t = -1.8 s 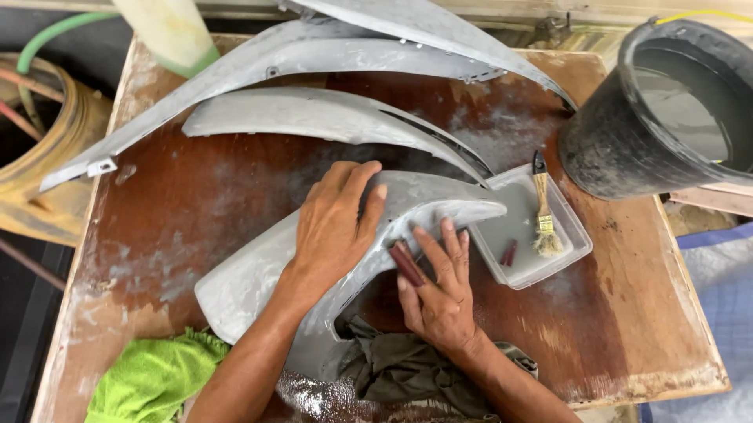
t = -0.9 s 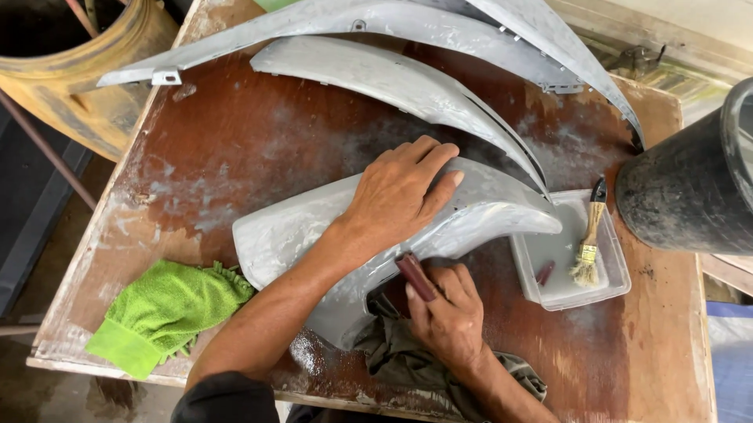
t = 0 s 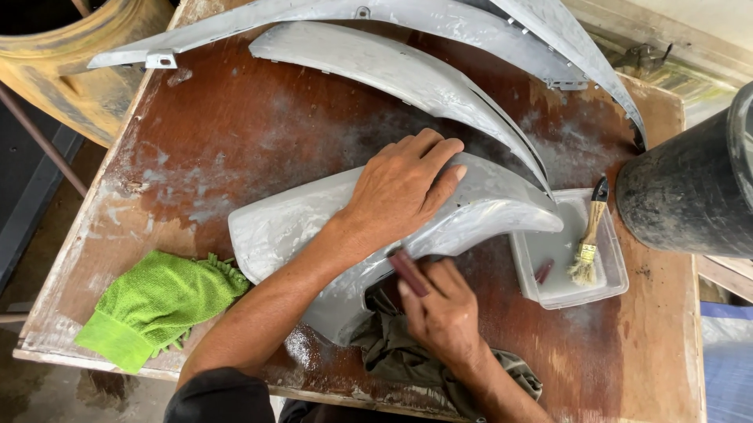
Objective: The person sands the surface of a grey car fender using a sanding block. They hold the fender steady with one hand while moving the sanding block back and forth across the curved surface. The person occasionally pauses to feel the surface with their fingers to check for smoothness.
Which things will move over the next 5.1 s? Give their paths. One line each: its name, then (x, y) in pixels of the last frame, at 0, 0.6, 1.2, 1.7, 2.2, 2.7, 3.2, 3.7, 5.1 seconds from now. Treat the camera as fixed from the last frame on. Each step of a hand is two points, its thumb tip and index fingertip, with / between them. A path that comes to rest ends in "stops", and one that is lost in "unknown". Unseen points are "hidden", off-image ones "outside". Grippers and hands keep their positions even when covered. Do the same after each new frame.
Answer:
maroon sanding block: (409, 273) (393, 285) (460, 246) (494, 225) (512, 222) (540, 220) (568, 226) (562, 226) (506, 233)
right hand: (406, 279)/(401, 271) (392, 293)/(386, 281) (447, 252)/(449, 251) (477, 235)/(480, 245) (497, 228)/(491, 239) (526, 226)/(515, 257) (555, 230)/(545, 267) (552, 231)/(530, 261) (499, 247)/(494, 237)

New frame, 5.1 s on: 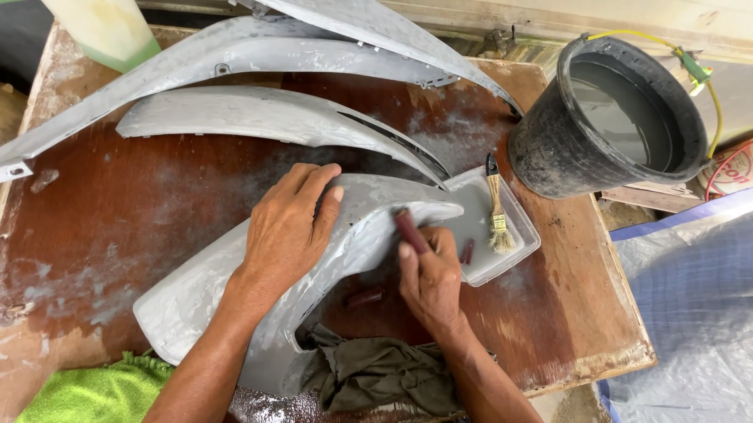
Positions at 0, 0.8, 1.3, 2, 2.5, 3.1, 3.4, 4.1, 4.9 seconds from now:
grey forked fender panel: (240, 267) (239, 268) (240, 267) (263, 264) (263, 264) (263, 264) (252, 268) (258, 268) (255, 257)
maroon sanding block: (411, 231) (405, 229) (434, 218) (474, 211) (469, 227) (420, 214) (379, 222) (430, 155) (432, 128)
left hand: (336, 188)/(339, 172) (335, 188)/(337, 173) (336, 188)/(338, 173) (403, 261)/(400, 233) (473, 266)/(459, 252) (384, 275)/(392, 255) (341, 241)/(319, 198) (374, 292)/(348, 231) (337, 283)/(332, 224)
right hand: (406, 247)/(403, 237) (397, 244)/(399, 232) (430, 232)/(422, 238) (466, 220)/(461, 220) (467, 236)/(480, 244) (413, 228)/(409, 219) (371, 242)/(366, 218) (427, 167)/(425, 179) (424, 151)/(411, 135)

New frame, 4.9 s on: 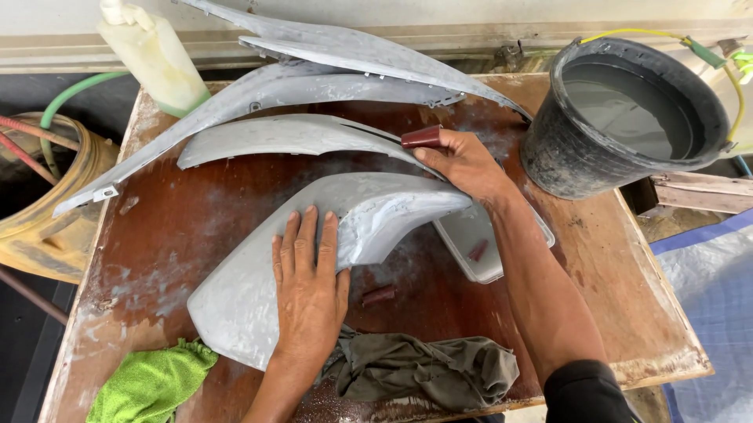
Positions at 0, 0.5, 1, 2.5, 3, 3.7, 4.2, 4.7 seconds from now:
grey forked fender panel: (282, 253) (284, 245) (281, 244) (288, 247) (293, 257) (333, 240) (294, 227) (264, 218)
maroon sanding block: (422, 137) (447, 146) (467, 173) (439, 153) (481, 193) (540, 278) (452, 320) (399, 352)
left hand: (345, 272)/(332, 217) (350, 261)/(342, 216) (347, 265)/(340, 218) (388, 281)/(397, 265) (382, 313)/(393, 289) (340, 316)/(347, 325) (251, 287)/(253, 289) (239, 285)/(209, 232)
right hand: (417, 157)/(407, 145) (448, 158)/(436, 150) (468, 185)/(463, 182) (442, 174)/(448, 174) (478, 218)/(466, 205) (539, 300)/(526, 284) (457, 338)/(444, 338) (405, 372)/(392, 371)

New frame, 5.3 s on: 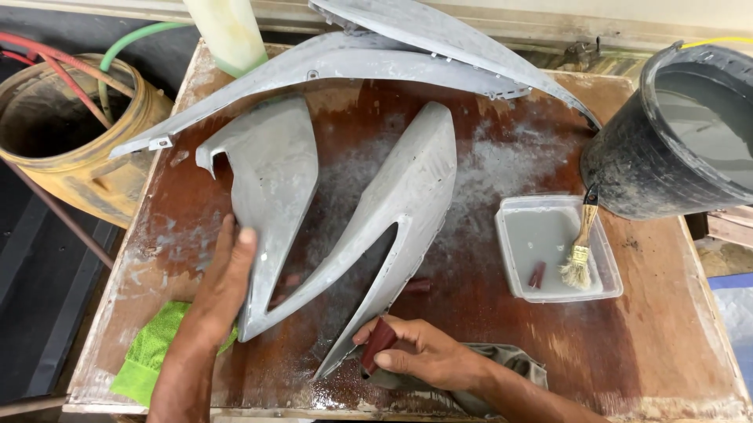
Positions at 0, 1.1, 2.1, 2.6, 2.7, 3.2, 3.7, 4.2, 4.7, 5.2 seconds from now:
grey forked fender panel: (273, 174) (296, 160) (289, 149) (283, 161) (282, 161) (289, 166) (284, 166) (282, 164) (285, 156) (285, 156)
maroon sanding block: (378, 345) (342, 348) (421, 281) (431, 266) (432, 267) (478, 242) (538, 229) (532, 234) (523, 236) (527, 242)
left hand: (245, 236)/(228, 216) (276, 254)/(244, 200) (381, 240)/(346, 199) (376, 244)/(353, 201) (375, 245)/(350, 202) (383, 250)/(352, 208) (397, 251)/(354, 199) (401, 254)/(365, 202) (448, 249)/(432, 205) (515, 276)/(497, 261)
right hand: (382, 358)/(377, 365) (350, 357)/(319, 344) (420, 294)/(403, 290) (432, 277)/(419, 281) (434, 277)/(422, 281) (475, 247)/(464, 246) (536, 238)/(546, 249) (523, 246)/(529, 236) (514, 249)/(526, 257) (524, 255)/(537, 263)

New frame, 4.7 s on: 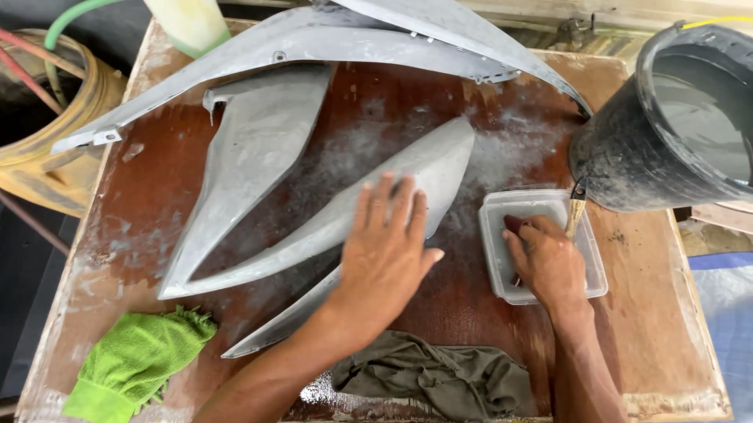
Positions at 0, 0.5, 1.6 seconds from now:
maroon sanding block: (515, 224) (519, 228) (445, 189)
left hand: (436, 247)/(418, 198) (506, 267)/(488, 250) (402, 233)/(361, 177)
right hand: (505, 239)/(518, 246) (515, 243)/(529, 251) (439, 206)/(433, 190)

